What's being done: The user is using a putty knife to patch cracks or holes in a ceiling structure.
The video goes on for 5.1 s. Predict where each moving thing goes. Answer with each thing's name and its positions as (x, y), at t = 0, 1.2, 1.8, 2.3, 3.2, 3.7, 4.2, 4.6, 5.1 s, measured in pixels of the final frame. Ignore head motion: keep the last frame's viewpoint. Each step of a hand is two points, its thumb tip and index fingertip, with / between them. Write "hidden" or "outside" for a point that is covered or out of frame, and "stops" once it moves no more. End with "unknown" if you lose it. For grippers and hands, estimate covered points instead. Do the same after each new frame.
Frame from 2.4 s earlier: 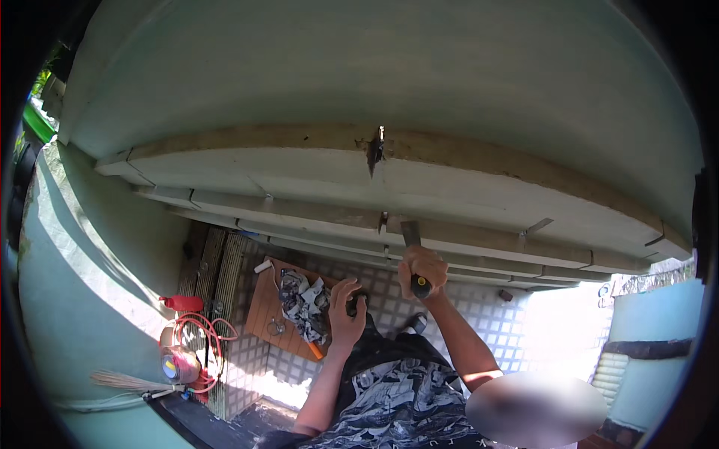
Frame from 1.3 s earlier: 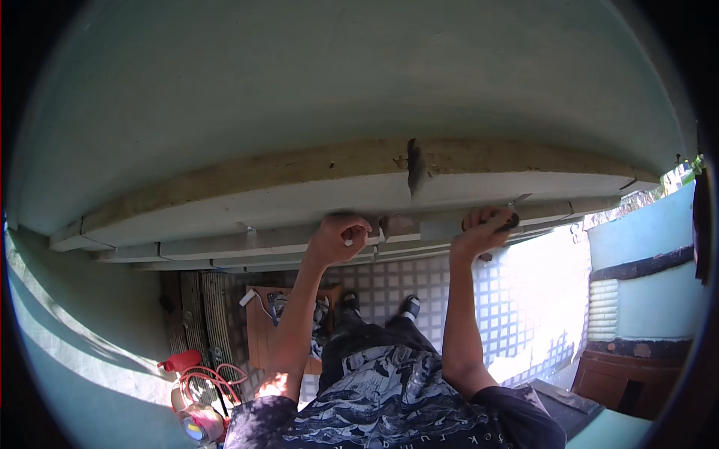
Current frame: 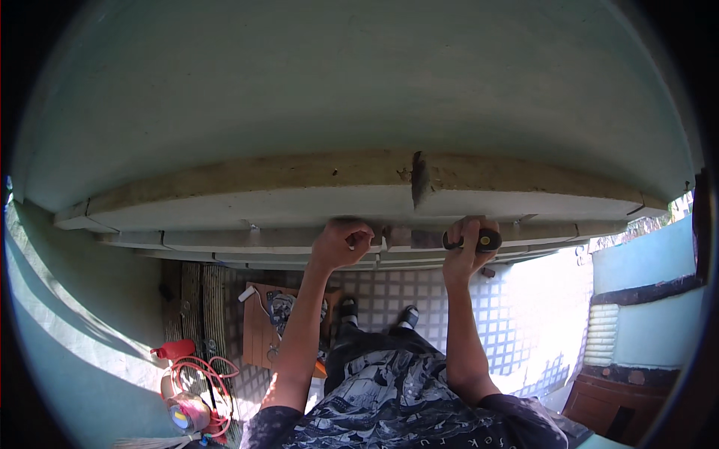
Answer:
putty knife with black and yellow handle: (455, 239) (398, 282) (400, 268) (395, 276) (396, 271) (384, 268) (360, 277) (374, 256) (376, 258)
right hand: (478, 222)/(477, 227) (373, 306)/(386, 305) (376, 293)/(391, 289) (374, 314)/(383, 302) (371, 300)/(376, 292) (347, 295)/(355, 285) (328, 297)/(330, 278) (337, 277)/(345, 260) (337, 272)/(346, 256)

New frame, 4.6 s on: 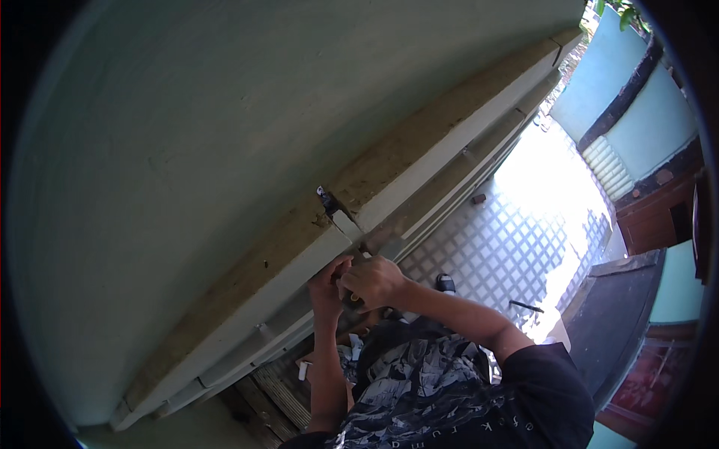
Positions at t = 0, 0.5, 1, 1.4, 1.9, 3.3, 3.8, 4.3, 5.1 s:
putty knife with black and yellow handle: (366, 277) (370, 277) (368, 282) (373, 268) (379, 277) (402, 248) (392, 251) (376, 266) (388, 258)
right hand: (351, 317)/(346, 299) (347, 312)/(344, 296) (348, 310)/(346, 293) (349, 305)/(346, 286) (355, 302)/(359, 291) (374, 271)/(378, 260) (364, 279)/(369, 267) (351, 304)/(350, 288) (362, 278)/(369, 266)

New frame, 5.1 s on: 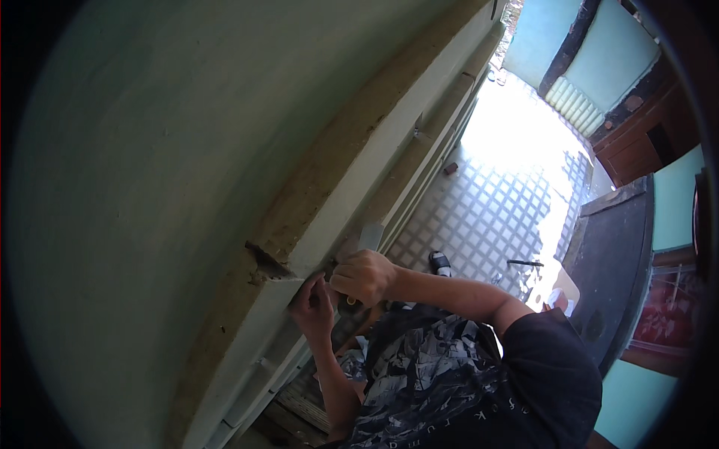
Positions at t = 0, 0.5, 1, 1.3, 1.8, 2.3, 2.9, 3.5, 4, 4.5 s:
putty knife with black and yellow handle: (361, 267) (371, 248) (386, 228) (376, 252) (377, 257) (411, 175) (412, 195) (426, 176) (412, 188) (406, 215)
right hand: (340, 293)/(343, 280) (351, 284)/(349, 268) (365, 267)/(369, 254) (360, 277)/(358, 267) (363, 284)/(363, 278) (394, 207)/(391, 195) (393, 229)/(392, 221) (403, 208)/(401, 198) (387, 223)/(388, 215) (389, 249)/(388, 241)

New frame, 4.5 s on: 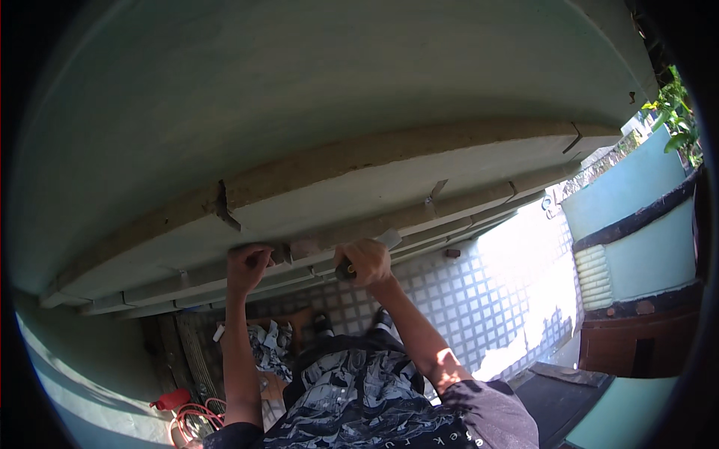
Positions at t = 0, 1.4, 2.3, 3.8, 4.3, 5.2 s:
putty knife with black and yellow handle: (367, 256) (354, 284) (370, 259) (394, 245) (421, 234) (440, 232)
left hand: (267, 252)/(269, 251) (250, 253)/(251, 259) (271, 258)/(272, 258) (323, 256)/(325, 246) (319, 254)/(322, 248) (314, 251)/(317, 247)
right hand: (335, 270)/(339, 263) (325, 300)/(334, 297) (335, 260)/(347, 272) (369, 249)/(376, 246) (397, 234)/(403, 233) (422, 232)/(427, 228)

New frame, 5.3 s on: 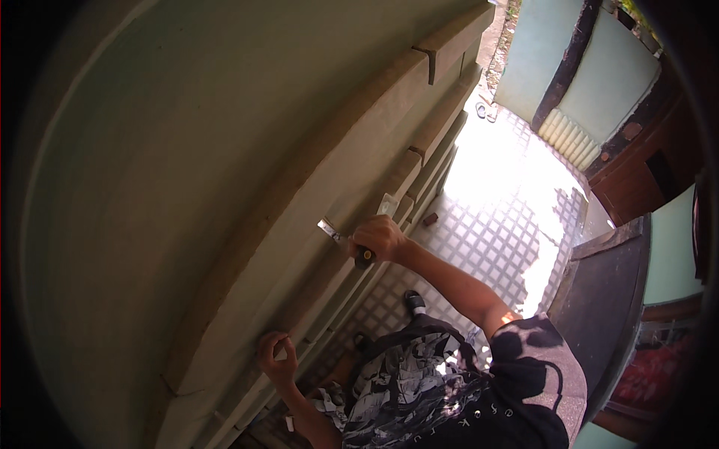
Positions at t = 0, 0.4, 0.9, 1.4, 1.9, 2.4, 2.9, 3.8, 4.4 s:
putty knife with black and yellow handle: (375, 233) (385, 223) (393, 205) (408, 188) (396, 220) (385, 215) (352, 265) (362, 291) (388, 224)
right hand: (355, 260)/(354, 257) (363, 244)/(367, 241) (375, 226)/(379, 221) (390, 204)/(394, 200) (375, 235)/(383, 234) (365, 242)/(369, 239) (337, 279)/(347, 283) (346, 293)/(362, 297) (379, 209)/(390, 231)

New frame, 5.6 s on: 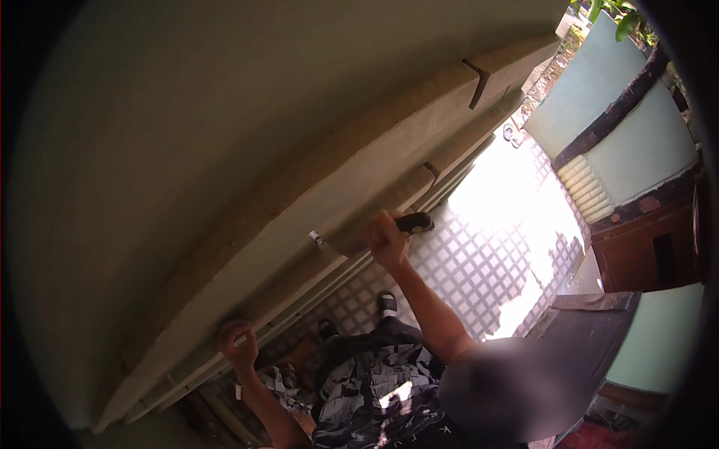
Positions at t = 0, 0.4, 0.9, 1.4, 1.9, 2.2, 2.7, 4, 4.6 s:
putty knife with black and yellow handle: (382, 232) (463, 181) (429, 202) (445, 196) (462, 175) (383, 256) (276, 362) (323, 318) (254, 367)
left hand: (245, 328)/(246, 328) (247, 329)/(249, 331) (245, 330)/(248, 333) (246, 330)/(249, 333) (246, 330)/(249, 332) (249, 329)/(252, 330) (233, 340)/(242, 337) (223, 345)/(223, 344) (217, 343)/(218, 343)
right hand: (372, 223)/(377, 246) (452, 166)/(446, 184) (437, 176)/(437, 202) (456, 172)/(454, 199) (455, 156)/(454, 176) (362, 238)/(379, 253) (253, 358)/(272, 362) (303, 307)/(309, 311) (232, 362)/(251, 363)

